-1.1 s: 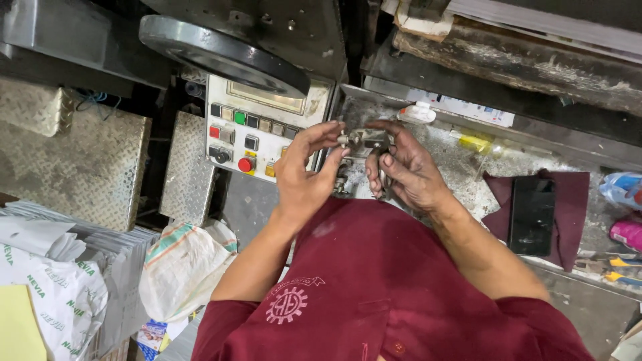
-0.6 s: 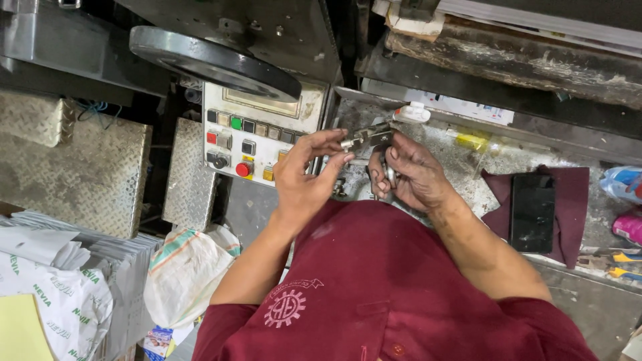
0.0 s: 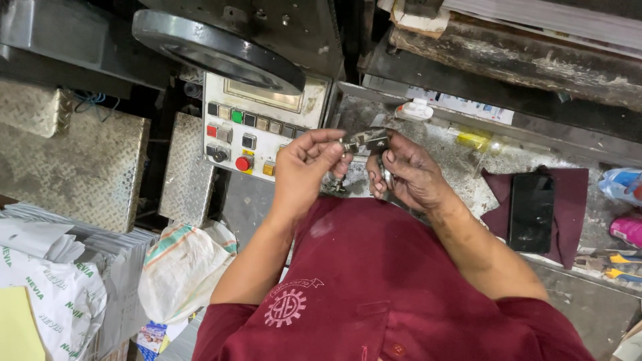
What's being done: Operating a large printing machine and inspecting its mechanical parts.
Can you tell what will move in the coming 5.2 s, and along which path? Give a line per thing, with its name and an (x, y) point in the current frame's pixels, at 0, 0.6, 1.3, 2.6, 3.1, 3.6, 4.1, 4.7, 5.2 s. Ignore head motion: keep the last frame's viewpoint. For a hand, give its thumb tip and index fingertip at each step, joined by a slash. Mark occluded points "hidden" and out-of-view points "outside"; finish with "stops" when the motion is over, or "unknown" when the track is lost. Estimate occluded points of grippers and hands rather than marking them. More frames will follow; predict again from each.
small metal machine part with adjusting screw: (368, 139) (370, 137) (370, 142) (373, 137) (372, 140) (368, 144) (376, 158) (377, 159) (380, 167)
left hand: (339, 147)/(340, 133) (344, 158)/(340, 137) (346, 161)/(340, 155) (346, 157)/(342, 128) (351, 157)/(346, 151) (355, 157)/(345, 137) (357, 165)/(345, 151) (361, 167)/(346, 156) (365, 167)/(349, 158)
right hand: (388, 152)/(368, 144) (392, 151)/(373, 142) (390, 155)/(370, 146) (395, 153)/(377, 142) (393, 154)/(373, 144) (388, 158)/(372, 138) (379, 175)/(376, 147) (384, 175)/(376, 148) (384, 176)/(383, 153)

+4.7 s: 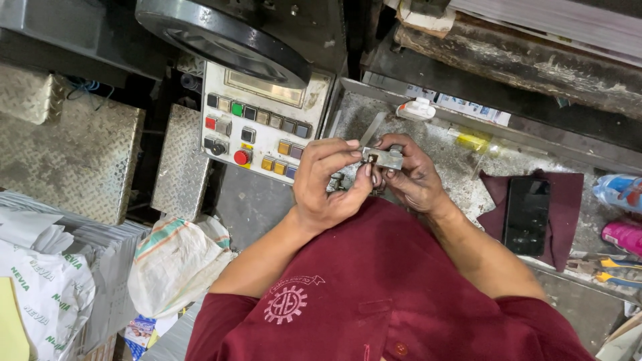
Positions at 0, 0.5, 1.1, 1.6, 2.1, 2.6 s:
small metal machine part with adjusting screw: (382, 157) (385, 166) (386, 166) (389, 157) (393, 146) (392, 145)
left hand: (366, 165)/(352, 154) (370, 166)/(355, 156) (373, 167)/(360, 156) (370, 163)/(357, 148) (367, 156)/(364, 135) (369, 163)/(363, 133)
right hand: (387, 174)/(381, 147) (387, 175)/(387, 151) (390, 177)/(390, 151) (393, 174)/(388, 147) (405, 160)/(389, 140) (404, 161)/(389, 136)

